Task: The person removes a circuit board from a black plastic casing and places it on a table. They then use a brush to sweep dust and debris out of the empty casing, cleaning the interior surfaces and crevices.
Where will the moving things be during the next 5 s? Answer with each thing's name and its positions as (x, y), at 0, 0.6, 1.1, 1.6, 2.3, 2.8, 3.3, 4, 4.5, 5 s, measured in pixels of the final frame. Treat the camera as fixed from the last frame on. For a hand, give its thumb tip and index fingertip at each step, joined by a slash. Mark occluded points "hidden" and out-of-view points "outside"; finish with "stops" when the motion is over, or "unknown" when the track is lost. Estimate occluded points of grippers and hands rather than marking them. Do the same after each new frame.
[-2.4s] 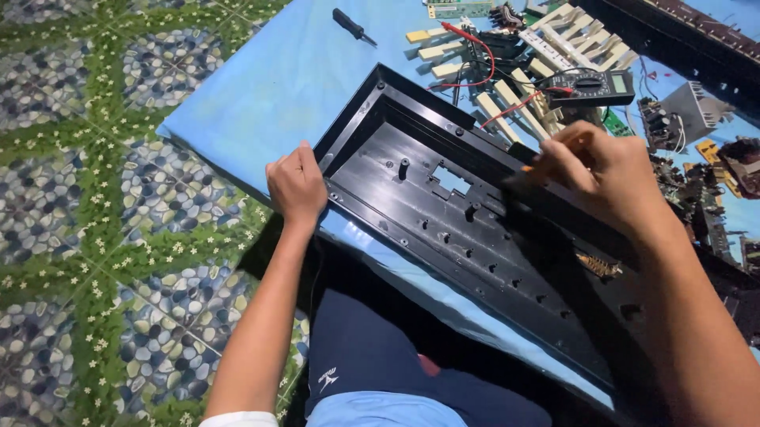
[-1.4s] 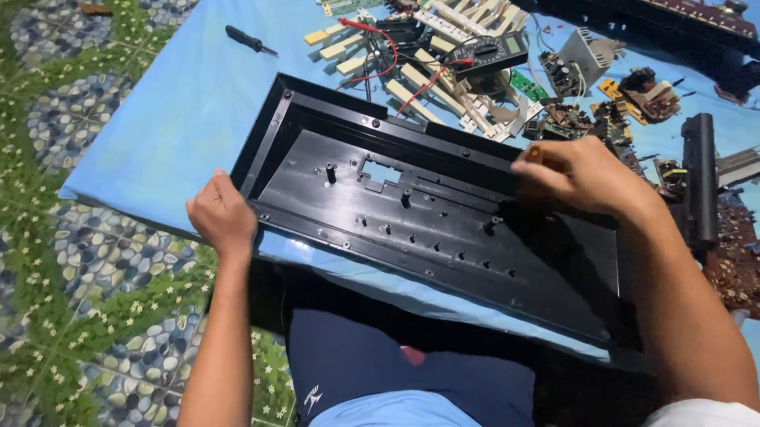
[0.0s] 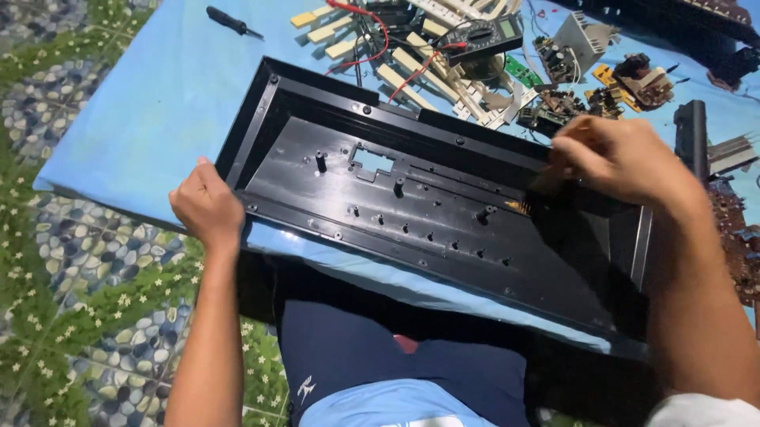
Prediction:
orange-handled paintbrush: (558, 166) (485, 136) (414, 146) (349, 131) (331, 141) (330, 142) (359, 110) (365, 139) (367, 161) (367, 144)
left hand: (200, 162)/(216, 196) (197, 167)/(213, 205) (192, 170)/(215, 203) (190, 170)/(210, 207) (186, 169)/(209, 206) stops
right hand: (558, 149)/(558, 149) (485, 122)/(488, 126) (410, 129)/(411, 133) (342, 122)/(341, 122) (318, 121)/(327, 127) (321, 115)/(329, 120) (352, 106)/(356, 105) (359, 133)/(367, 136) (367, 147)/(360, 145) (363, 144)/(356, 144)

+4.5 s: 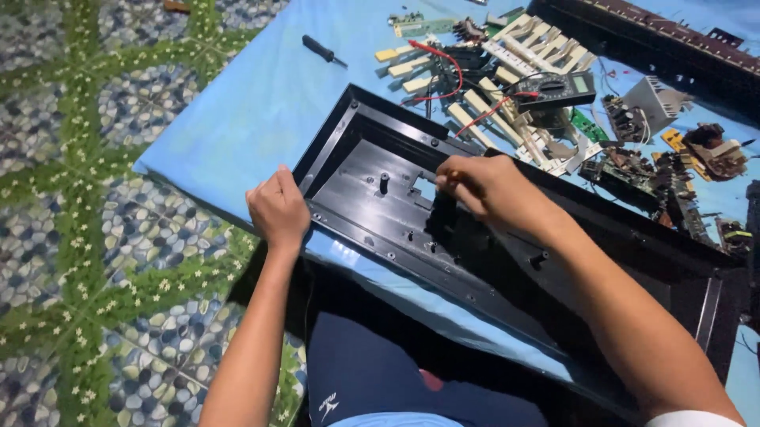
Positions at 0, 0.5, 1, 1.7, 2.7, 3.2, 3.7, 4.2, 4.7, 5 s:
orange-handled paintbrush: (449, 190) (453, 175) (473, 162) (500, 169) (504, 185) (513, 170) (486, 173) (478, 173) (478, 152) (484, 156)
large black plastic casing: (499, 240) (501, 245) (502, 241) (506, 235) (507, 250) (514, 258) (504, 255) stops
right hand: (452, 177)/(445, 175) (449, 174)/(443, 173) (464, 167)/(464, 162) (490, 161)/(495, 165) (499, 168)/(516, 181) (508, 162)/(512, 174) (481, 162)/(486, 169) (474, 158)/(478, 165) (472, 152)/(472, 151) (478, 159)/(477, 155)

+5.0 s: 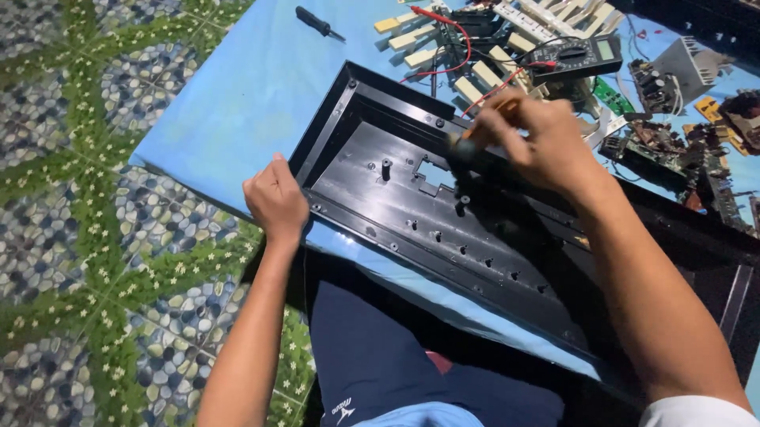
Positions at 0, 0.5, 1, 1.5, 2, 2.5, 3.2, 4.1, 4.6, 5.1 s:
orange-handled paintbrush: (484, 123) (502, 128) (515, 133) (511, 158) (523, 168) (495, 138) (396, 131) (359, 143) (366, 114) (367, 96)
right hand: (478, 127)/(476, 122) (496, 124)/(495, 132) (503, 124)/(511, 139) (498, 139)/(511, 150) (508, 148)/(517, 150) (488, 127)/(495, 134) (381, 120)/(387, 135) (340, 124)/(364, 144) (359, 92)/(369, 111) (359, 82)/(375, 104)

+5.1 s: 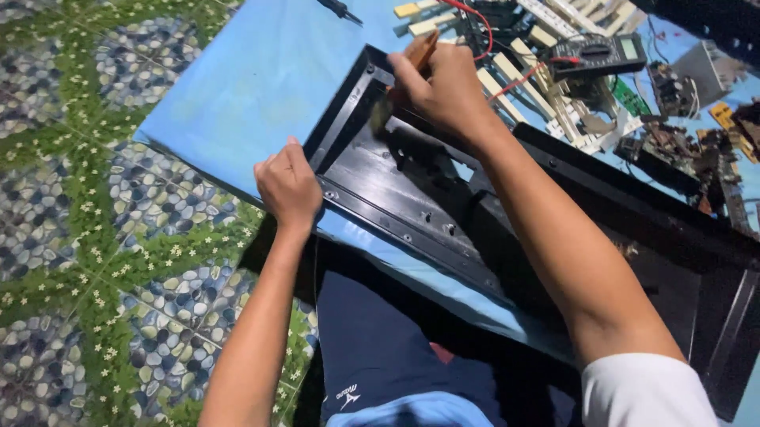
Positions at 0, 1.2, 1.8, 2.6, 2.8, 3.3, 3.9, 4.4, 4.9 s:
orange-handled paintbrush: (401, 81) (436, 101) (451, 145) (467, 156) (476, 162) (465, 183) (471, 197) (493, 165) (472, 141)
right hand: (396, 65)/(409, 89) (417, 108)/(424, 106) (445, 140)/(451, 136) (451, 170)/(449, 165) (466, 172)/(467, 165) (466, 187)/(459, 176) (471, 198)/(465, 189) (483, 182)/(481, 173) (465, 154)/(473, 155)

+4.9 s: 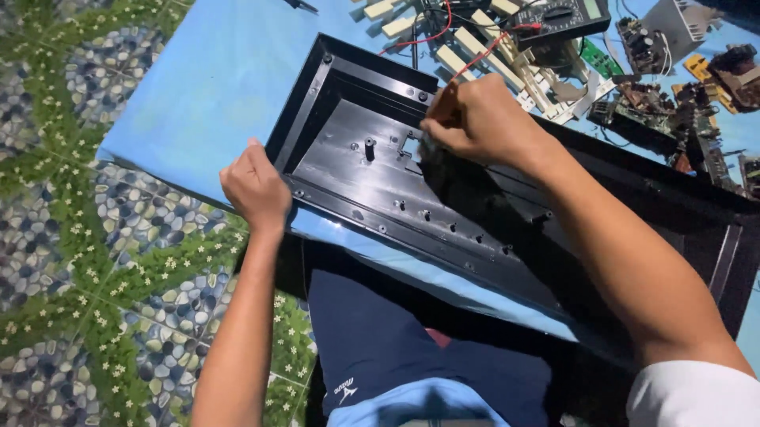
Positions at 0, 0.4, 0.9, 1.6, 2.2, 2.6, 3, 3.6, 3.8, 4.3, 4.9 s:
orange-handled paintbrush: (437, 119) (445, 126) (495, 187) (505, 145) (510, 139) (475, 124) (460, 108) (437, 116) (444, 111) (535, 129) (581, 165)
right hand: (431, 132)/(439, 133) (437, 141)/(444, 141) (487, 188)/(476, 184) (503, 164)/(501, 162) (515, 153)/(511, 147) (468, 135)/(465, 131) (447, 120)/(450, 115) (428, 121)/(437, 120) (433, 116)/(439, 116) (521, 137)/(530, 137) (568, 184)/(566, 177)

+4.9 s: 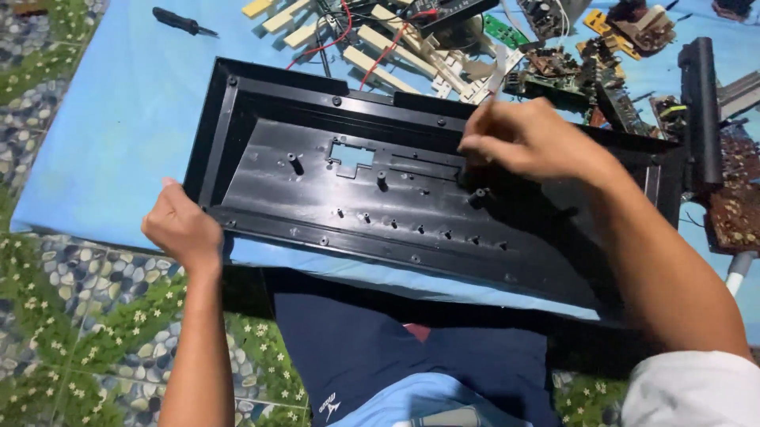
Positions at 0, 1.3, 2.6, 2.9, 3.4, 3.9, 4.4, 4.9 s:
orange-handled paintbrush: (481, 125) outside (665, 264) stops
large black plastic casing: (430, 190) (411, 183) (403, 171) (402, 167) (410, 177) (403, 205) stops
long black plastic bar: (701, 115) (701, 115) (685, 125) (692, 127) (536, 119) (399, 163) (399, 175) (394, 165)
left hand: (166, 182)/(191, 212) (162, 170)/(180, 194) (160, 164)/(180, 189) (153, 162)/(175, 184) (168, 170)/(170, 171) (316, 185)/(293, 150) (358, 205)/(333, 164) (336, 207)/(334, 206)
right hand: (478, 145)/(476, 139) outside (658, 151)/(696, 168) (700, 142)/(711, 148) (615, 193)/(621, 170) (483, 189)/(484, 165) (477, 192)/(475, 170) (473, 184)/(473, 164)

